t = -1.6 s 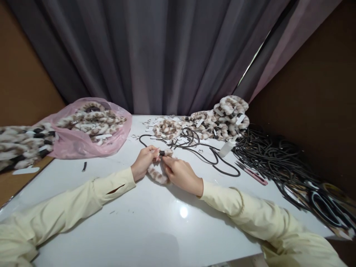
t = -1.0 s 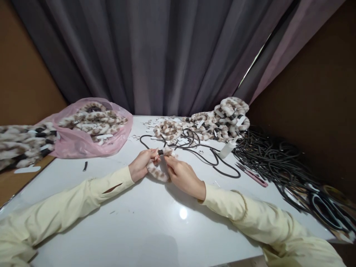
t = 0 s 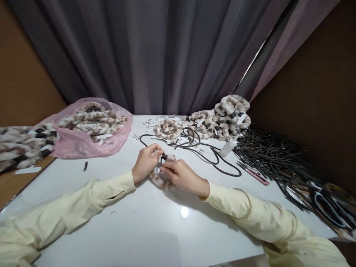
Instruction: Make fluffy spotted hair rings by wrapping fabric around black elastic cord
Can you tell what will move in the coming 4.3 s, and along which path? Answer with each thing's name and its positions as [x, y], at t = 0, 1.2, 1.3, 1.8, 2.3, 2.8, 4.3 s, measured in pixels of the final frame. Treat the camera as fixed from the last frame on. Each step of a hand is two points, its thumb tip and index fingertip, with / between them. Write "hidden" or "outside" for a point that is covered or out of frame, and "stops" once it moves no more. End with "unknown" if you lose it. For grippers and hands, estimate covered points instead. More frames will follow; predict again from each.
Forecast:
fluffy spotted hair ring: [162, 173] [169, 187] [170, 187] [171, 187] [169, 184] stops
left hand: [162, 150]/[162, 153] [167, 164]/[169, 165] [166, 166]/[170, 165] [166, 169]/[172, 167] [170, 157]/[167, 160] [175, 161]/[169, 163] [176, 160]/[164, 166]
right hand: [164, 169]/[170, 178] [167, 161]/[169, 167] [168, 163]/[169, 168] [169, 164]/[174, 166] [170, 166]/[170, 160] [174, 167]/[169, 163] [173, 173]/[170, 174]

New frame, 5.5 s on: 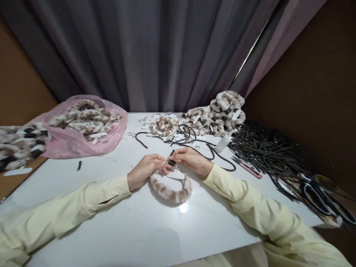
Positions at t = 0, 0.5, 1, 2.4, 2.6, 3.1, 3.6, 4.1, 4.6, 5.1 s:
fluffy spotted hair ring: [171, 185] [175, 194] [173, 193] [166, 184] [167, 185] [168, 193] [168, 195] [172, 161] [171, 170] [169, 166]
left hand: [170, 162]/[167, 163] [170, 172]/[169, 169] [170, 173]/[171, 174] [166, 163]/[166, 169] [166, 167]/[168, 170] [167, 179]/[172, 179] [168, 183]/[172, 181] [181, 151]/[177, 159] [186, 164]/[187, 170] [186, 170]/[178, 168]
right hand: [169, 158]/[173, 159] [176, 168]/[176, 167] [176, 170]/[175, 165] [178, 163]/[175, 164] [176, 163]/[174, 163] [176, 178]/[174, 171] [176, 184]/[173, 180] [189, 165]/[178, 160] [186, 171]/[184, 159] [183, 174]/[180, 158]

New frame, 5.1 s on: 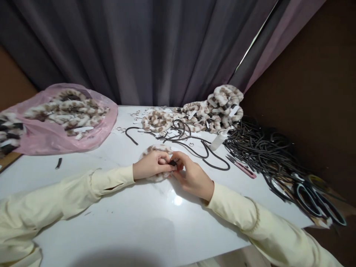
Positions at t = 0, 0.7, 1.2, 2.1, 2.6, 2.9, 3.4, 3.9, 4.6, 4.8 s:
left hand: [177, 169]/[168, 166] [170, 164]/[174, 166] [165, 169]/[175, 163] [163, 171]/[176, 164] [162, 171]/[176, 165] [163, 171]/[175, 166] [162, 171]/[175, 166] [164, 170]/[174, 166] [180, 170]/[175, 169] [180, 170]/[176, 172]
right hand: [174, 173]/[171, 156] [176, 169]/[175, 166] [176, 170]/[176, 168] [174, 171]/[173, 160] [174, 171]/[175, 161] [174, 171]/[173, 163] [174, 172]/[172, 165] [175, 170]/[173, 164] [175, 173]/[170, 162] [175, 173]/[170, 162]

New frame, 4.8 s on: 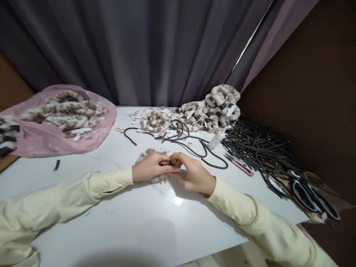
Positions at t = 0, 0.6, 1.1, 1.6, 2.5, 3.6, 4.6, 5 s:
left hand: [178, 170]/[175, 171] [176, 162]/[165, 173] [176, 180]/[168, 177] [176, 168]/[173, 170] [174, 159]/[166, 167] [173, 159]/[160, 168] [172, 157]/[165, 164] [170, 155]/[162, 159]
right hand: [174, 172]/[169, 162] [177, 165]/[172, 159] [175, 170]/[166, 171] [179, 166]/[170, 166] [180, 161]/[171, 159] [176, 161]/[171, 159] [176, 162]/[170, 155] [174, 162]/[169, 159]

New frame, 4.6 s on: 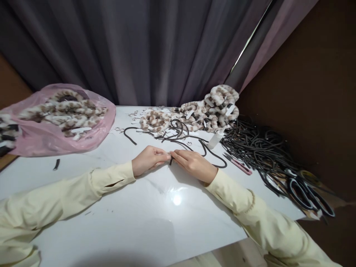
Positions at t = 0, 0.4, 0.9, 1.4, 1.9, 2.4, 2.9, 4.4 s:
fluffy spotted hair ring: [160, 165] [160, 164] [156, 162] [153, 159] [152, 158] [158, 165] [159, 165] [161, 165]
left hand: [172, 156]/[165, 163] [170, 154]/[162, 159] [171, 158]/[170, 162] [168, 159]/[168, 164] [169, 168]/[172, 167] [179, 165]/[174, 163] [180, 158]/[175, 162] [179, 155]/[174, 163]
right hand: [176, 161]/[170, 154] [174, 161]/[169, 158] [177, 158]/[171, 162] [173, 157]/[172, 158] [174, 163]/[171, 160] [179, 163]/[170, 164] [174, 162]/[180, 159] [181, 167]/[181, 174]

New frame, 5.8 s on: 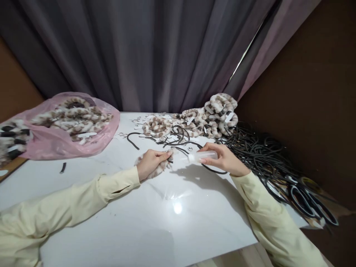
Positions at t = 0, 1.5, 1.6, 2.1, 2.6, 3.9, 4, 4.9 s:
fluffy spotted hair ring: [158, 164] [158, 165] [158, 166] [160, 168] [158, 165] [165, 174] [167, 174] [168, 172]
small white glue bottle: [202, 156] [204, 144] [210, 139] [213, 142] stops
left hand: [174, 153]/[174, 158] [174, 154]/[173, 160] [175, 156]/[173, 162] [176, 161]/[174, 168] [179, 176]/[175, 177] [171, 169]/[181, 165] [171, 169]/[178, 168] [172, 174]/[175, 178]
right hand: [198, 160]/[200, 155] [206, 148]/[206, 147] [211, 142]/[207, 139] [207, 143]/[214, 137] [187, 178]/[175, 166] [181, 171]/[176, 169] [180, 171]/[177, 169] [185, 171]/[175, 170]

